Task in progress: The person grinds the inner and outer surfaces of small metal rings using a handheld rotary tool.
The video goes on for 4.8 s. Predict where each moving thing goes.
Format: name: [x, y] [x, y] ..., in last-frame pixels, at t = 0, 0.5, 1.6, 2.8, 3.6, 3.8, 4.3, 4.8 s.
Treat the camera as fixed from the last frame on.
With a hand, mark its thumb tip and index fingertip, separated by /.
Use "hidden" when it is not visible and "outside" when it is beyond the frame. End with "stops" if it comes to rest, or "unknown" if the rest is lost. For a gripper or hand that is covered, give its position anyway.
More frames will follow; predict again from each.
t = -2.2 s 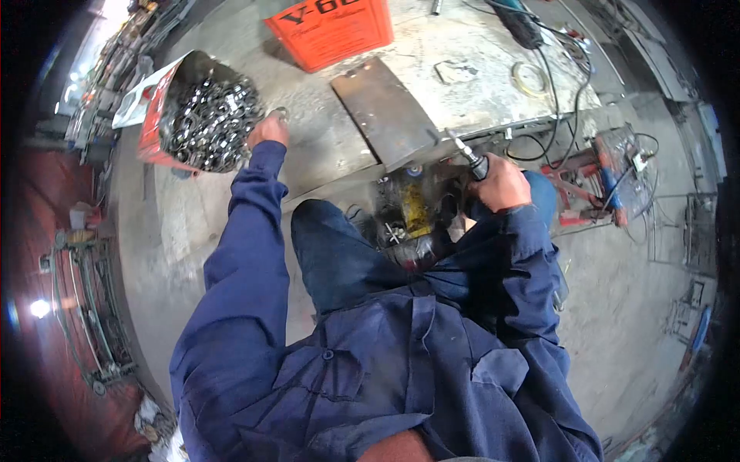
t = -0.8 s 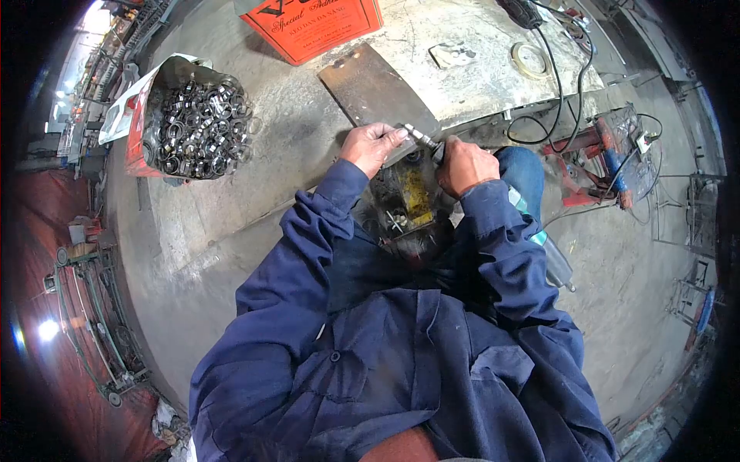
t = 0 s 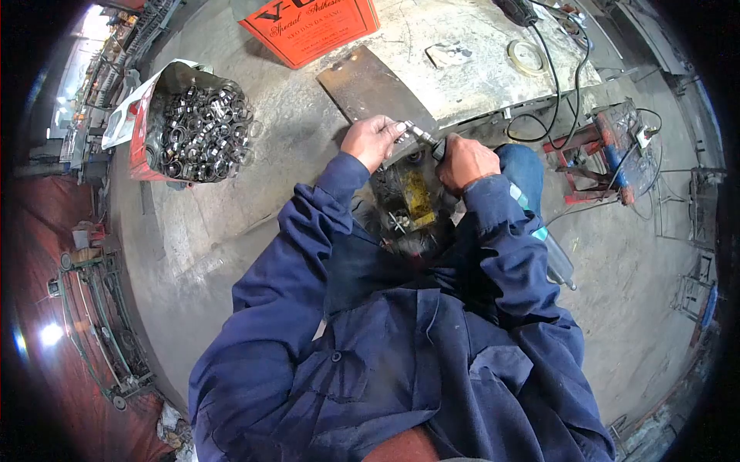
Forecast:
green and grey die grinder: [516, 195] [510, 196] [511, 199] [508, 199] [529, 204] [517, 197] [508, 197] [504, 198]
left hand: [403, 128]/[397, 140] [399, 132]/[397, 142] [412, 117]/[400, 130] [394, 137]/[391, 148] [411, 115]/[396, 123] [414, 117]/[400, 125] [408, 122]/[397, 135] [401, 130]/[388, 144]
right hand: [450, 161]/[454, 155] [448, 159]/[450, 155] [450, 157]/[449, 158] [443, 168]/[442, 164] [459, 174]/[468, 162] [448, 167]/[456, 158] [444, 162]/[446, 160] [441, 165]/[442, 165]

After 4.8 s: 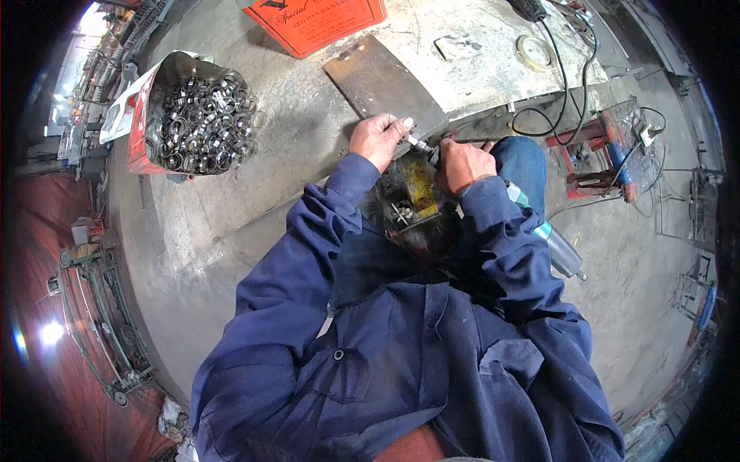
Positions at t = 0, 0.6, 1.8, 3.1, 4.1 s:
green and grey die grinder: [513, 193] [515, 192] [513, 192] [484, 158] [480, 156]
left hand: [411, 122]/[398, 136] [407, 127]/[398, 139] [405, 127]/[394, 142] [405, 124]/[394, 138] [250, 119]/[245, 120]
right hand: [451, 158]/[451, 158] [450, 160]/[452, 154] [449, 161]/[448, 160] [480, 174]/[494, 163] [474, 168]/[486, 156]

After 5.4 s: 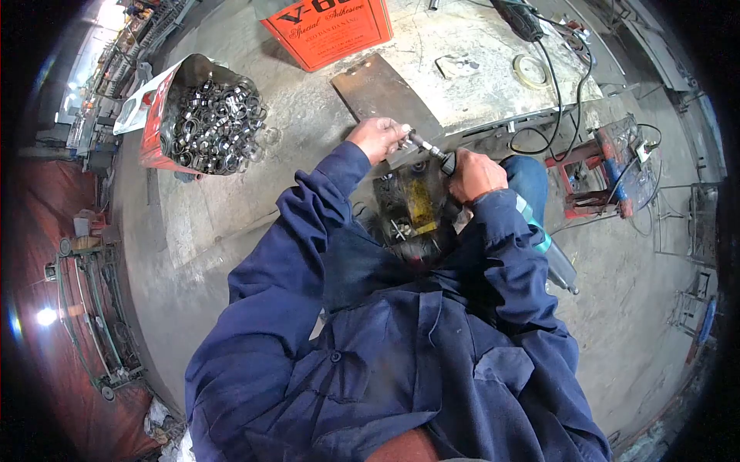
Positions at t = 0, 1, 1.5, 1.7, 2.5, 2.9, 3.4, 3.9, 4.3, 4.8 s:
green and grey die grinder: [520, 206] [511, 199] stops
small metal ring: [408, 137] [407, 136] [405, 137] [403, 140] [397, 144] stops
left hand: [408, 125]/[405, 138] [404, 136]/[400, 145] [408, 132]/[398, 144] [405, 133]/[397, 145] [395, 145]/[393, 154] [394, 147]/[392, 157] [397, 144]/[394, 154] [396, 146]/[391, 157] stops
right hand: [457, 176]/[462, 168] [444, 170]/[452, 162] [444, 169]/[450, 164] [443, 175]/[448, 168] [442, 179]/[448, 169] stops

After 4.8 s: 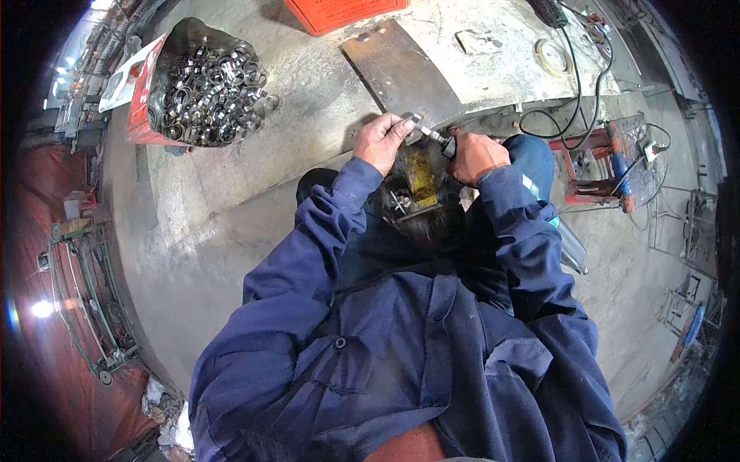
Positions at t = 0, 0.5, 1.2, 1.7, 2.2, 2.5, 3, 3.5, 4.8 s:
green and grey die grinder: [528, 185] [528, 186] [480, 154] [549, 205] [571, 149] [499, 95] [412, 192] [426, 200] [417, 207]
small metal ring: [415, 120] [414, 120] [417, 120] outside hidden hidden hidden hidden hidden
worn sandpaper roll: hidden hidden [445, 125] [448, 125] hidden outside [475, 44] [495, 50] [482, 77]
left hand: [410, 124]/[405, 130] [412, 123]/[405, 130] [416, 114]/[408, 126] outside [507, 127]/[492, 75] [507, 190]/[439, 3] [428, 235]/[392, 168] [416, 244]/[411, 174] [390, 242]/[396, 180]
right hand: [460, 162]/[463, 147] [459, 162]/[462, 149] [485, 168]/[486, 159] [485, 171]/[491, 155] [545, 45]/[543, 42] unknown

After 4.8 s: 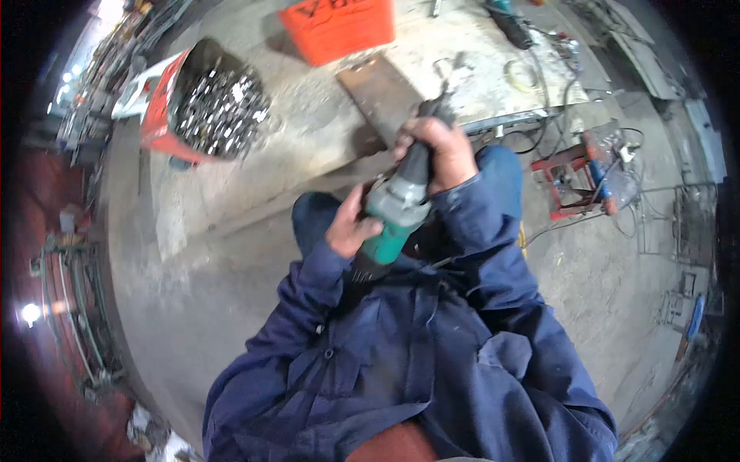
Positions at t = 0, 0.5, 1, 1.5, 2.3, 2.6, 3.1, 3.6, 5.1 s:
green and grey die grinder: [404, 194] [385, 199] [376, 207] [350, 198] [375, 201] [382, 204] [395, 203] [409, 200] [409, 131]
worn sandpaper roll: [449, 83] [413, 52] [379, 50] [340, 50] [393, 49] [415, 54] [432, 63] hidden hidden
left hand: [381, 227]/[385, 181] [361, 115]/[369, 115] [364, 84]/[393, 98] [338, 75]/[365, 86] [384, 78]/[398, 90] [409, 84]/[419, 99] [430, 92]/[435, 105] [433, 93]/[435, 110] [377, 66]/[389, 74]
right hand: [413, 122]/[413, 124] [374, 127]/[384, 114] [356, 140]/[367, 117] [339, 187]/[363, 144] [449, 103]/[444, 94] [452, 74]/[436, 73] [435, 63]/[419, 66] unknown

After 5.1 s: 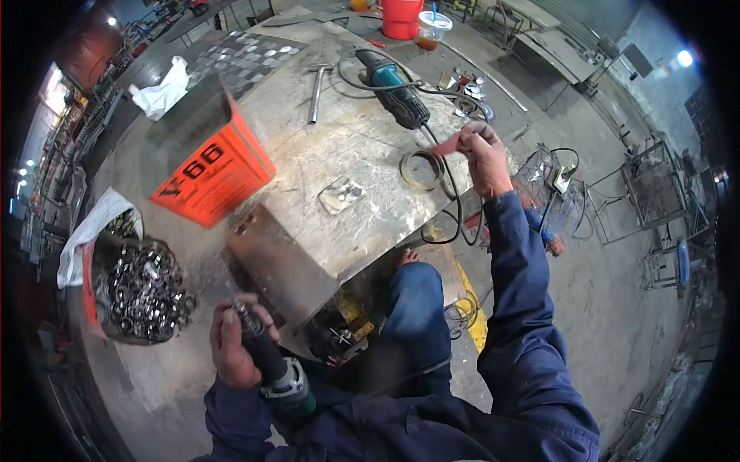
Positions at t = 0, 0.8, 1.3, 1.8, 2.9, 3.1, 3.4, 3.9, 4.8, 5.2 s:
green and grey die grinder: [279, 374] outside outside outside [271, 454] [267, 452] [261, 459] [263, 459] [269, 452] [270, 451]
reddish sandpaper strip: [447, 146] [203, 405] [211, 399] [212, 392] [228, 390] [238, 400] [210, 398] [207, 397] [217, 384] [217, 383]
left hand: [228, 313]/[245, 306] [211, 417]/[216, 407] [225, 415]/[229, 411] [227, 416]/[231, 409] [249, 401]/[239, 391] [248, 402]/[227, 385] [229, 413]/[221, 394] [228, 410]/[220, 392] [244, 402]/[229, 387] [249, 399]/[230, 389]
right hand: [466, 136]/[464, 132] [202, 416]/[219, 406] [209, 410]/[238, 406] [210, 405]/[240, 398] [228, 406]/[258, 397] [234, 408]/[266, 408] [210, 409]/[229, 402] [205, 407]/[228, 401] [215, 396]/[240, 391] [214, 396]/[244, 389]

